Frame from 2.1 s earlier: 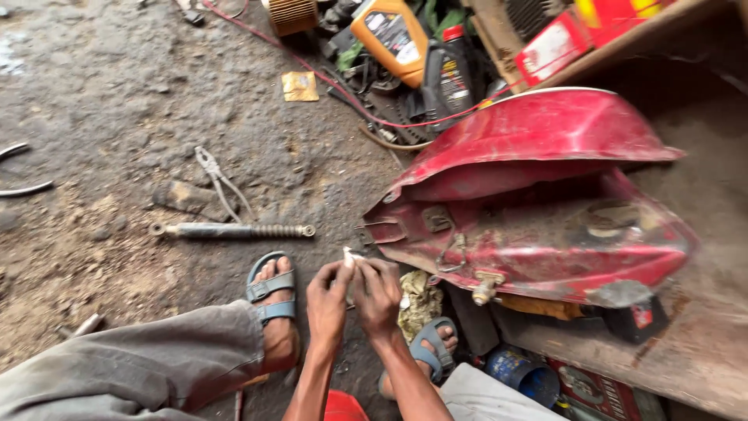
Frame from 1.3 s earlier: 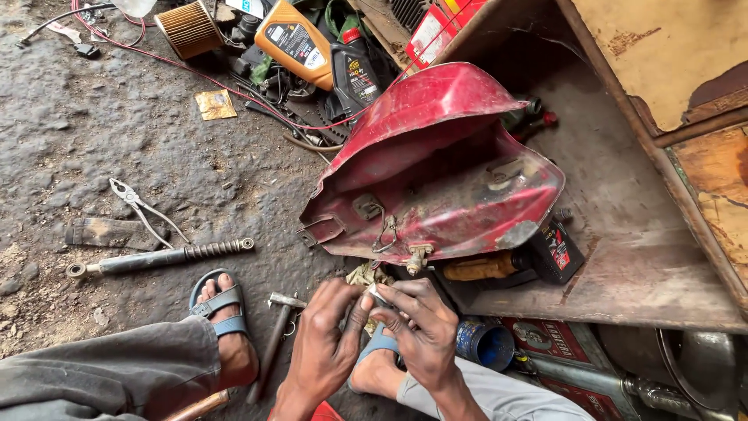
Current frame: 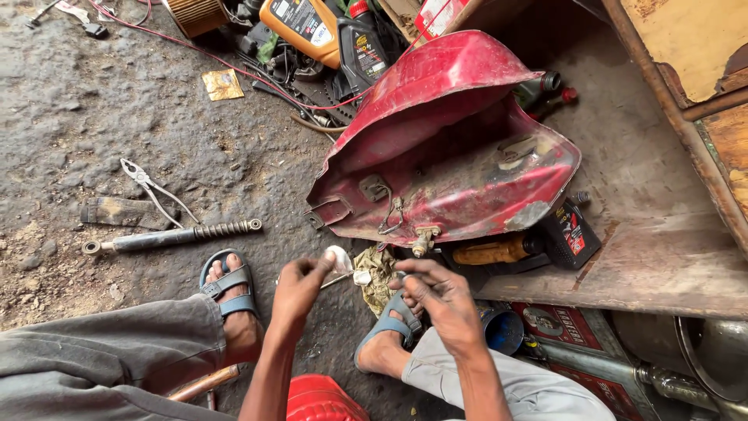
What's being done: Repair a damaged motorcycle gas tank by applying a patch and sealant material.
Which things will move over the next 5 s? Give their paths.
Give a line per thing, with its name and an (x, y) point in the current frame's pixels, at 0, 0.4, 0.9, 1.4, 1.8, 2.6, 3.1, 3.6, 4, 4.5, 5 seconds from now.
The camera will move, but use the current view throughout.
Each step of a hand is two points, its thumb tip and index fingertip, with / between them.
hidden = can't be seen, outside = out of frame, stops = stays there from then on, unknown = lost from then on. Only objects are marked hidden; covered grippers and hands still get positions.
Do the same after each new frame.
grey-white epoxy putty lump: (400, 276) (351, 280) (348, 284) (351, 290) (339, 312) (349, 299) (345, 302) (340, 304) (337, 306) (339, 308) (341, 311)
left hand: (335, 259)/(330, 271) (322, 248)/(355, 257) (302, 246)/(350, 237) (323, 249)/(365, 250) (325, 251)/(364, 254) (339, 263)/(371, 251) (313, 259)/(362, 250) (288, 271)/(343, 242) (304, 259)/(334, 248) (325, 263)/(353, 243) (293, 257)/(347, 227)
right hand: (407, 281)/(398, 266) (359, 286)/(355, 269) (352, 292)/(346, 271) (351, 296)/(349, 282) (347, 325)/(338, 300) (354, 303)/(352, 285) (343, 309)/(345, 292) (346, 315)/(337, 300) (331, 316)/(380, 260) (345, 281)/(375, 263) (348, 309)/(345, 277)

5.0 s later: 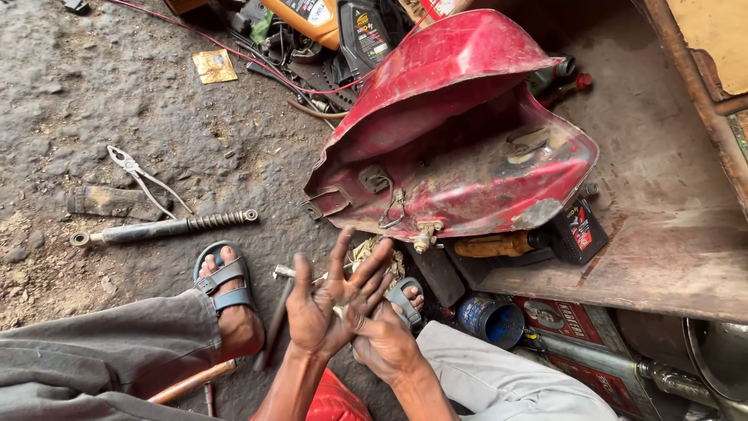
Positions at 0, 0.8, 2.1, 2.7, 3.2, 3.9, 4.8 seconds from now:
grey-white epoxy putty lump: (341, 312) (352, 309) (356, 317) (354, 311) (362, 313) hidden (356, 314)
left hand: (291, 257)/(349, 226) (327, 261)/(365, 234) (321, 270)/(359, 233) (314, 274)/(357, 226) (339, 265)/(368, 233) (323, 280)/(350, 228) (316, 267)/(365, 229)
right hand: (349, 310)/(346, 276) (386, 286)/(344, 279) (395, 284)/(349, 276) (352, 309)/(354, 281) (401, 297)/(353, 280) (358, 311)/(359, 291) (356, 319)/(359, 285)

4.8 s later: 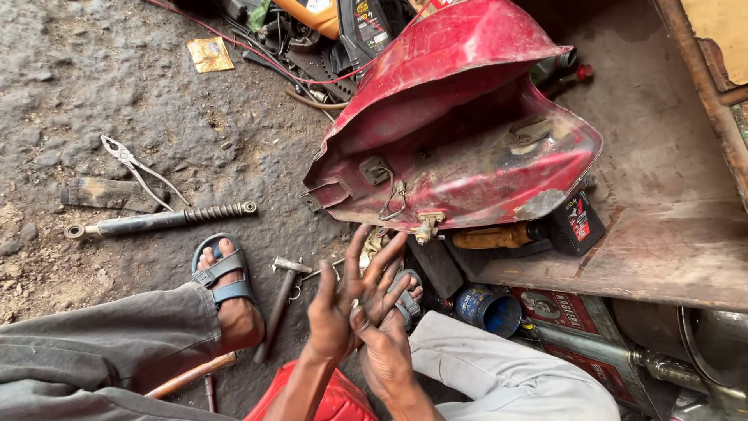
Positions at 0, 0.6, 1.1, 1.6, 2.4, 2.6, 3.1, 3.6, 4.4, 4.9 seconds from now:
grey-white epoxy putty lump: (355, 305) (356, 310) (356, 314) hidden hidden hidden hidden (367, 304) (345, 317) (346, 319)
left hand: (315, 259)/(363, 221) (344, 264)/(367, 226) (316, 261)/(356, 221) (349, 263)/(357, 224) (325, 273)/(357, 224) (339, 263)/(354, 223) (316, 255)/(365, 221) (344, 273)/(359, 217) (299, 262)/(349, 219) (332, 257)/(357, 224)
right hand: (355, 311)/(358, 276) (396, 285)/(351, 274) (354, 312)/(349, 289) (372, 286)/(343, 272) (357, 305)/(361, 278) (355, 298)/(346, 281) (356, 305)/(354, 277) (361, 301)/(355, 286) (346, 317)/(350, 278) (358, 294)/(344, 274)

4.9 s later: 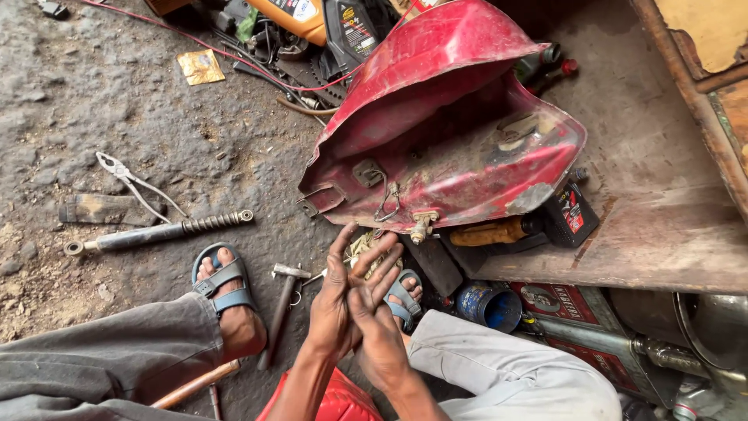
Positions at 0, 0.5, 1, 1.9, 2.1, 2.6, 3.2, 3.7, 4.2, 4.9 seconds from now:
left hand: (329, 257)/(354, 225) (303, 256)/(347, 219) (325, 267)/(336, 222) (325, 274)/(349, 223) (328, 262)/(347, 223) (302, 258)/(349, 223) (334, 277)/(342, 221) (278, 263)/(331, 218) (323, 274)/(343, 221) (298, 254)/(345, 219)
right hand: (357, 293)/(343, 275) (342, 320)/(347, 278) (353, 310)/(343, 283) (355, 304)/(384, 269) (350, 299)/(353, 280) (348, 303)/(343, 281) (352, 308)/(341, 291) (353, 289)/(335, 268) (346, 307)/(357, 263) (344, 302)/(340, 277)

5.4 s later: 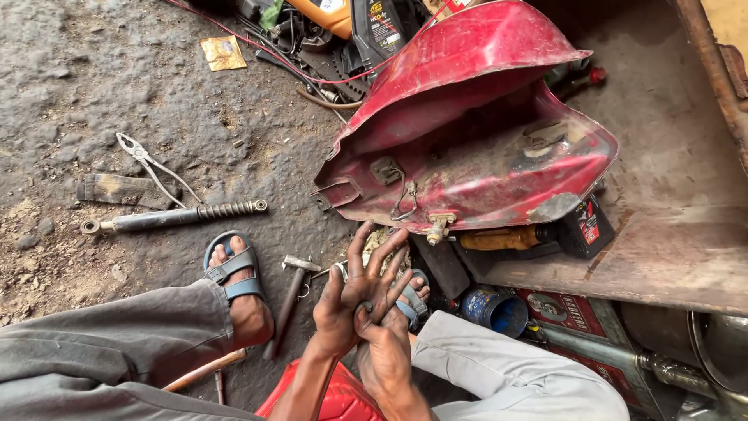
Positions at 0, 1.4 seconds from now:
left hand: (328, 267)/(371, 222) (343, 254)/(371, 224)
right hand: (356, 313)/(364, 278) (363, 298)/(356, 274)

